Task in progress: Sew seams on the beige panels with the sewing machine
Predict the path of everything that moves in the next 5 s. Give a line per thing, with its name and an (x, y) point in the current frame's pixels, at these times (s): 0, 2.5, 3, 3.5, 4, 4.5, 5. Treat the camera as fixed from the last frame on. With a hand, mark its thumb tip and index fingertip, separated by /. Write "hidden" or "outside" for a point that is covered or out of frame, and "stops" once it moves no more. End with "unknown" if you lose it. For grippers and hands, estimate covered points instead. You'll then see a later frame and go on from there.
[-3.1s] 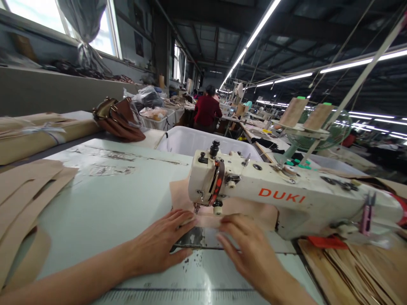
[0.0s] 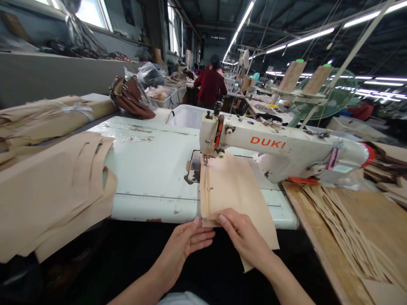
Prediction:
beige panel with zipper pocket: (232, 199) (227, 181) (226, 179) (226, 176) (229, 179) (228, 188) (229, 179)
left hand: (200, 218)/(210, 225) (198, 195)/(207, 169) (199, 192)/(207, 169) (197, 191)/(207, 172) (196, 195)/(209, 184) stops

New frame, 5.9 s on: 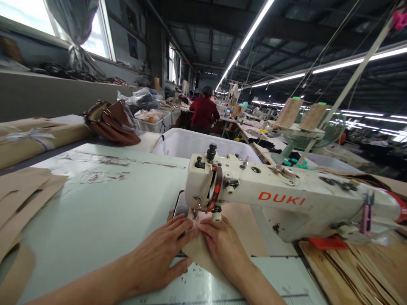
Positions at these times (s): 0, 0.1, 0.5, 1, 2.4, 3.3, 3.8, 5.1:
beige panel with zipper pocket: (229, 230) (229, 229) (227, 227) (226, 228) (223, 262) (221, 260) (219, 278) outside
left hand: (186, 259)/(202, 232) (187, 257)/(201, 229) (189, 255)/(202, 226) (191, 256)/(202, 225) (184, 257)/(199, 230) (186, 251)/(199, 225) (184, 253)/(196, 226) unknown
right hand: (207, 232)/(195, 227) (207, 230)/(194, 224) (207, 229)/(196, 220) (208, 229)/(198, 220) (203, 242)/(195, 223) (206, 235)/(198, 218) (205, 236)/(205, 217) outside

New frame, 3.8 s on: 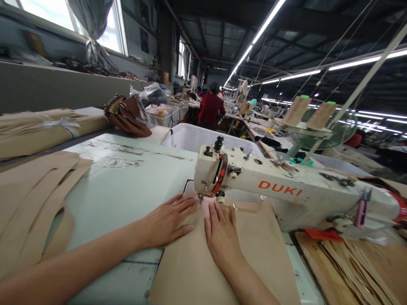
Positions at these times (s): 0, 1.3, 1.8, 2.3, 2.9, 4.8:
beige panel with zipper pocket: (219, 252) (205, 287) (204, 287) (140, 300) outside (139, 248)
right hand: (209, 218)/(210, 203) outside/(249, 289) outside/(287, 292) outside outside unknown

